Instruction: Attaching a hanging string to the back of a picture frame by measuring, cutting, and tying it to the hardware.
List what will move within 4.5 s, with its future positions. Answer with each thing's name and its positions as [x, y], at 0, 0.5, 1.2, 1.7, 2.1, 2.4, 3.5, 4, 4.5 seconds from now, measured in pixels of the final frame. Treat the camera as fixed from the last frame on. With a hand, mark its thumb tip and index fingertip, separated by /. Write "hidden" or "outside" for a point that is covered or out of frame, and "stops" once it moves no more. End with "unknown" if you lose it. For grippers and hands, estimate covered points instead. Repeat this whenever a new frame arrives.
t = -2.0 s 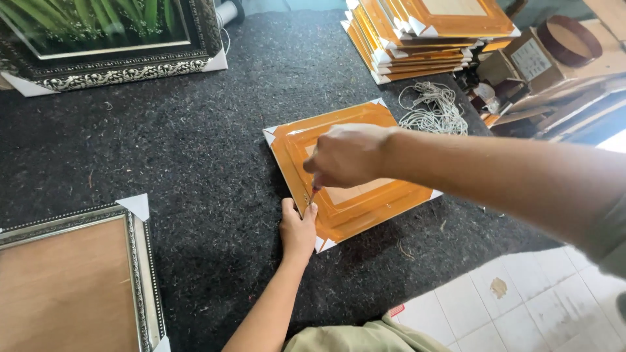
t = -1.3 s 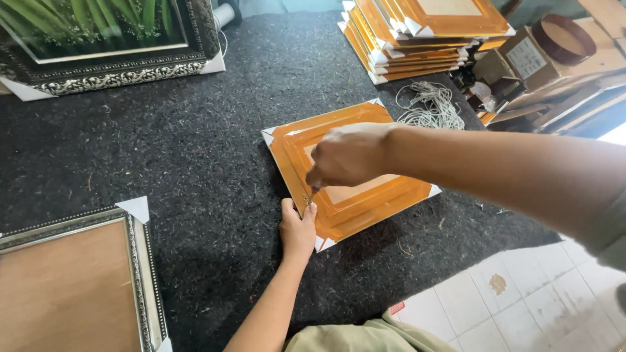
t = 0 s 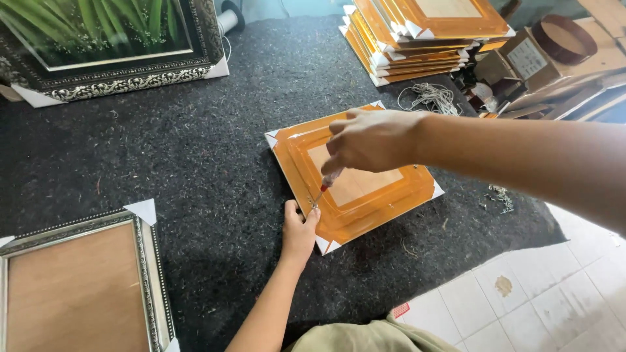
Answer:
orange-backed picture frame with white corners: [353, 175] [354, 171] [355, 172] [357, 171] [360, 172] [363, 170] [400, 157] stops
screwdriver with clear and red handle: [327, 183] [335, 181] [328, 178] [395, 229] [432, 235] [441, 196] [501, 173] stops
tangled white string: [430, 102] [430, 102] [430, 102] [430, 102] [430, 102] [430, 102] [459, 118] [479, 112] [485, 116]
left hand: [318, 209]/[309, 207] [316, 208]/[306, 208] [315, 208]/[306, 209] [324, 215]/[310, 208] [328, 211]/[311, 209] [326, 214]/[314, 207] [441, 203]/[436, 194] [454, 210]/[447, 205] [469, 153]/[460, 154]
right hand: [346, 163]/[331, 175] [337, 157]/[347, 162] [322, 163]/[332, 164] [407, 244]/[384, 239] [428, 250]/[420, 248] [441, 215]/[432, 209] [468, 166]/[457, 162] [469, 187]/[468, 186] [485, 175]/[467, 173]

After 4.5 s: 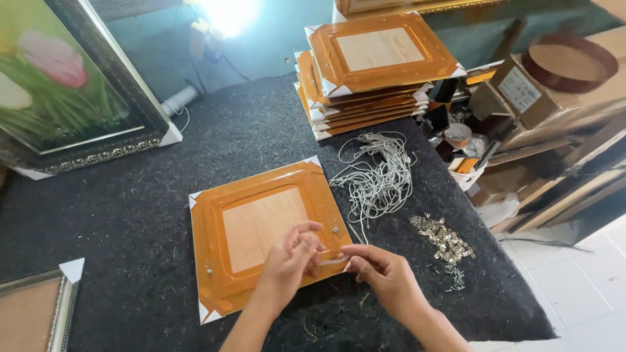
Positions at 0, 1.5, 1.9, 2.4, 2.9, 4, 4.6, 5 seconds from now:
left hand: [318, 236]/[324, 232] [359, 233]/[347, 254] [330, 229]/[335, 251] [298, 226]/[311, 230] [315, 230]/[328, 234] [292, 224]/[301, 224] [191, 215]/[192, 215] [148, 225]/[148, 227]
right hand: [353, 259]/[341, 252] [369, 217]/[372, 202] [396, 196]/[399, 189] [377, 204]/[376, 198] [347, 212]/[351, 211] [369, 204]/[365, 199] [449, 203]/[446, 202] [461, 193]/[464, 194]

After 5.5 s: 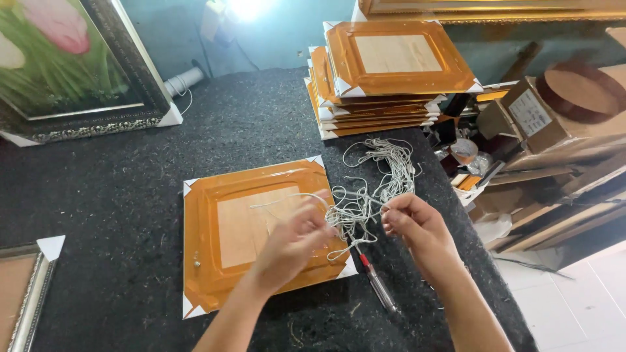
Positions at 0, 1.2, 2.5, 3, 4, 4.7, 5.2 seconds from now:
tangled white string: [369, 198] [385, 188] [394, 177] [406, 183] [371, 198] [355, 206] [346, 211]
left hand: [337, 230]/[325, 242] [375, 222]/[382, 225] [399, 194]/[395, 186] [421, 166]/[414, 167] [133, 229]/[146, 234] [31, 249]/[18, 243] [198, 178]/[199, 172]
right hand: [389, 215]/[384, 215] [392, 168]/[389, 166] [409, 188]/[404, 185] [433, 149]/[423, 132] [427, 189]/[424, 202] [438, 211]/[436, 216] [235, 308]/[236, 255]

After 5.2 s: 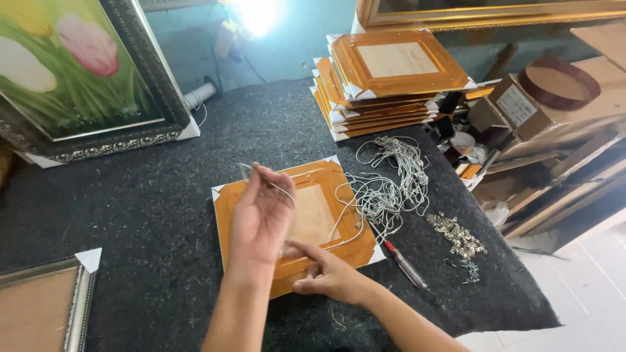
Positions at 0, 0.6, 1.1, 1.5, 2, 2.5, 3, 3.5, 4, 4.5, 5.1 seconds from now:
tangled white string: [386, 191] [377, 188] [374, 183] [343, 172] [376, 189] [375, 189] [376, 189] [381, 188] [377, 187] [368, 188] [339, 201]
left hand: [254, 171]/[255, 166] [166, 194]/[162, 199] [258, 224]/[210, 213] [308, 207]/[318, 226] [213, 263]/[218, 267] [166, 274]/[170, 274] [209, 267]/[202, 253] [215, 269]/[225, 262] [183, 275]/[168, 264] [241, 268]/[227, 241] [216, 267]/[208, 251]
right hand: [293, 288]/[284, 243] [257, 255]/[256, 259] [318, 182]/[317, 189] [351, 156]/[342, 155] [365, 218]/[361, 214] [357, 216]/[358, 209] [367, 224]/[366, 214] [373, 225]/[367, 216] [373, 213]/[371, 211] [323, 213]/[316, 204] [242, 269]/[244, 267]

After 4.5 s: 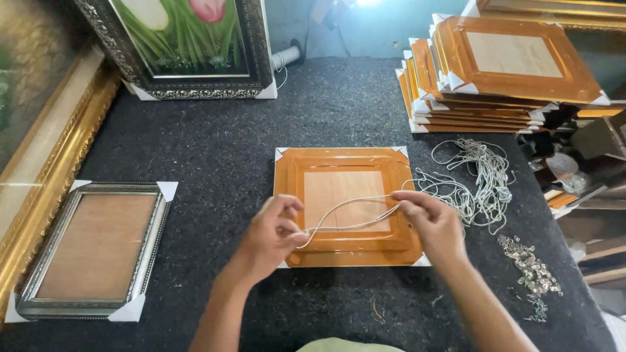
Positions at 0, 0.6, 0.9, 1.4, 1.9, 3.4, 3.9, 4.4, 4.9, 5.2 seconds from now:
tangled white string: [462, 192] [427, 198] [430, 198] [423, 198] [423, 197] [419, 196] stops
left hand: [307, 238]/[299, 208] [286, 230]/[280, 213] [271, 229]/[269, 217] [280, 226]/[278, 224] [277, 228]/[277, 224] [273, 229]/[278, 225] [278, 234]/[281, 226] [278, 227]/[276, 229] [267, 218]/[267, 224] [274, 229]/[271, 227]
right hand: [399, 205]/[393, 194] [305, 238]/[307, 237] [307, 233]/[310, 230] [292, 219]/[293, 216] [298, 224]/[294, 217] [284, 231]/[285, 220] [283, 231]/[284, 223] [279, 232]/[274, 224] [284, 229]/[281, 226] [284, 229]/[286, 226]

